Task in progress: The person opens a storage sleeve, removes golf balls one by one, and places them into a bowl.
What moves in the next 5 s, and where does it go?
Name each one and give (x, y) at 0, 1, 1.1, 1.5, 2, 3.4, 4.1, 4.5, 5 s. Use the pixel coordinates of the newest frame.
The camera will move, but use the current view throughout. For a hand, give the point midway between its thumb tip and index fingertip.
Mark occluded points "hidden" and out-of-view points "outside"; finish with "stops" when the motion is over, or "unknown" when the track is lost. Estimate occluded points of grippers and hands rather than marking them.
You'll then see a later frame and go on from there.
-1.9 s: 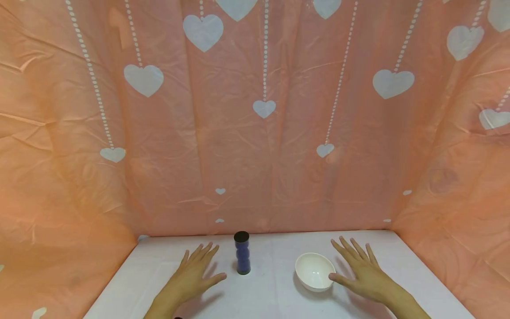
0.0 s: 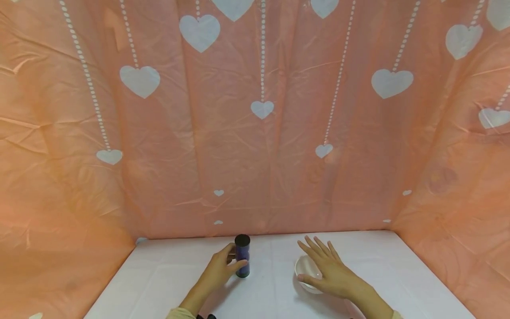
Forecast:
clear plastic ball sleeve: (242, 259) (257, 269) (258, 272) (262, 281) (265, 287) (266, 279) stops
black sleeve cap: (242, 240) (270, 259) (274, 263) (279, 277) (284, 285) (285, 275) stops
purple golf ball: (242, 250) (265, 264) (267, 268) (271, 280) (274, 286) (276, 277) stops
purple golf ball: (243, 259) (254, 272) (255, 274) (259, 282) (260, 286) (262, 280) stops
purple golf ball: (243, 269) (244, 276) (245, 278) (247, 285) (249, 287) (251, 282) stops
left hand: (243, 256) (258, 274) (260, 277) (261, 286) (265, 291) (266, 282) stops
right hand: (295, 259) (283, 263) (282, 267) (278, 279) (279, 287) (281, 280) (285, 284) stops

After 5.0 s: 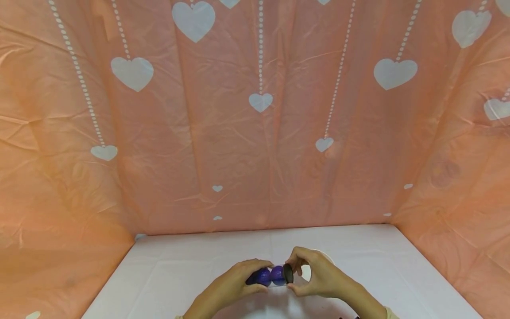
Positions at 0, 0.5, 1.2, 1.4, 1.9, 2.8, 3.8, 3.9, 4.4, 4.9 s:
black sleeve cap: (288, 274) (288, 272) (288, 271) (287, 270) (288, 271) (291, 267) (318, 239) (321, 237) (330, 237) (334, 243)
right hand: (285, 279) (285, 277) (285, 276) (285, 275) (286, 277) (289, 272) (314, 240) (317, 239) (327, 238) (331, 246)

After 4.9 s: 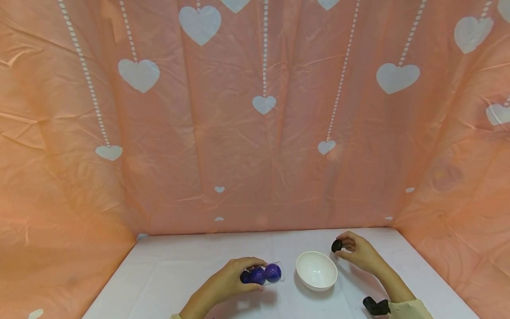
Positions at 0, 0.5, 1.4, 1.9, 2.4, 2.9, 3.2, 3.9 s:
black sleeve cap: (336, 245) (339, 253) (341, 255) stops
left hand: (263, 279) (262, 278) (261, 277) (260, 271) stops
right hand: (333, 248) (336, 254) (338, 256) (334, 240) (310, 242) (289, 259) (282, 264) (278, 269)

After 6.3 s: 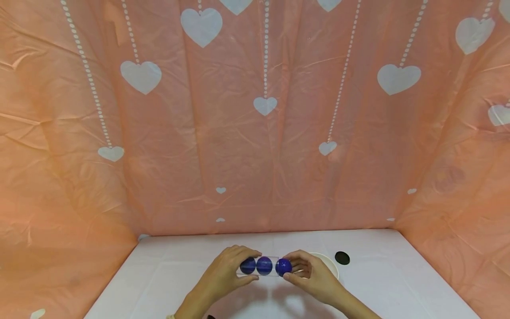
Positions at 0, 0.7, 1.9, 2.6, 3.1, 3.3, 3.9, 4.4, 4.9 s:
purple golf ball: (284, 268) (289, 260) (316, 263) (317, 267) (315, 279) (315, 279) (315, 279) (315, 279) hidden
right hand: (281, 269) (285, 262) (311, 265) (312, 271) (313, 268) (311, 267) (297, 262) (286, 267) (281, 270)

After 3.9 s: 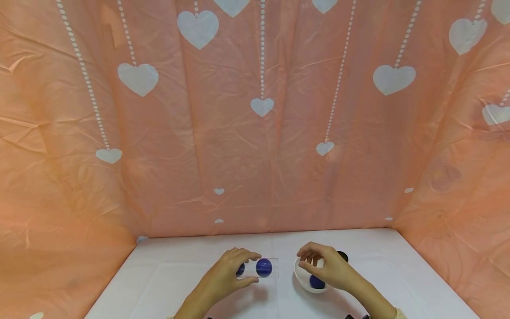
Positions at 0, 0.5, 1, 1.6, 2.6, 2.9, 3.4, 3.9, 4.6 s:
purple golf ball: (264, 268) (265, 268) (267, 270) (267, 271) (268, 271) (268, 271) (268, 272) (268, 273) (275, 274)
purple golf ball: (241, 269) (241, 270) (243, 271) (244, 272) (251, 271) (251, 271) (252, 272) (252, 272) (258, 272)
right hand: (295, 262) (285, 267) (280, 270) (279, 272) (279, 273) stops

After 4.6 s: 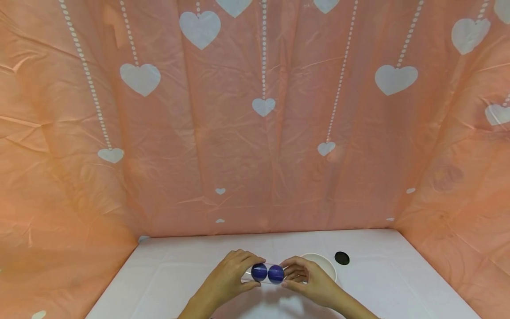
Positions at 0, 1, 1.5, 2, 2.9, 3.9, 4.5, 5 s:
purple golf ball: (276, 274) (285, 271) (288, 267) (301, 261) (308, 263) (306, 274) stops
right hand: (278, 276) (281, 272) (284, 269) (297, 263) (303, 267) (304, 266) (298, 264) (288, 267)

